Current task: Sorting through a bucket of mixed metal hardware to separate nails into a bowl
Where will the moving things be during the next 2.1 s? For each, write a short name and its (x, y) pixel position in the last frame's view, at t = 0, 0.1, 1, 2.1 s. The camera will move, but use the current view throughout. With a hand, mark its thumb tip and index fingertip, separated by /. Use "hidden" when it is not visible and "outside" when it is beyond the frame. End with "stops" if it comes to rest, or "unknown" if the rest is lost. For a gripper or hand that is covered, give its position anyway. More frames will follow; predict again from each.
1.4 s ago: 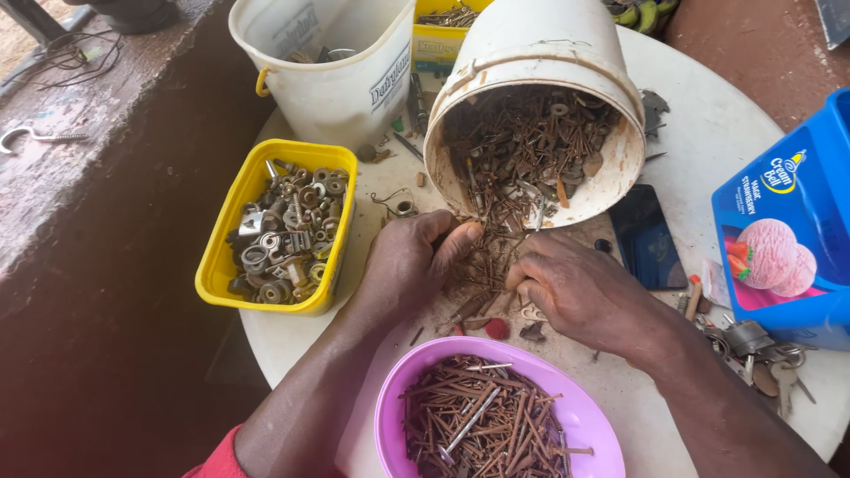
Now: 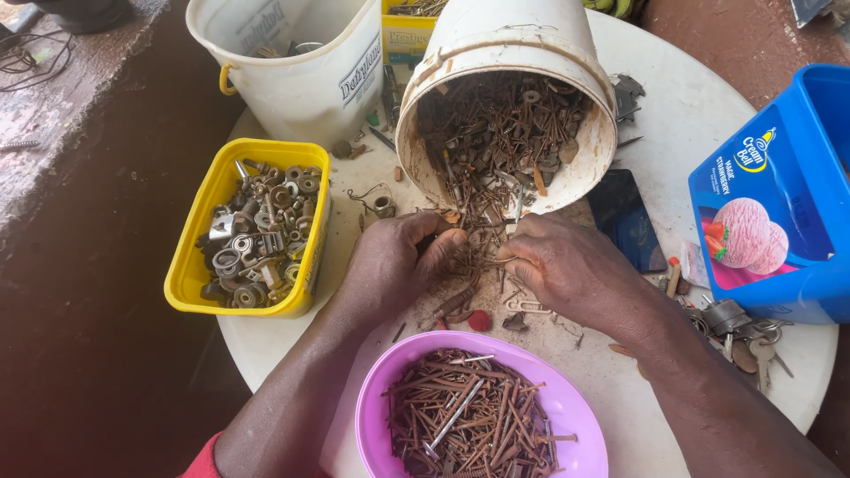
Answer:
rusty nail: (501, 260) (497, 263) hidden (485, 234)
left hand: (460, 234)/(455, 245) (460, 235)/(456, 246) (460, 236)/(454, 248) (476, 258)/(472, 245)
right hand: (502, 261)/(508, 266) (502, 267)/(506, 268) (507, 267)/(503, 273) (493, 253)/(486, 236)

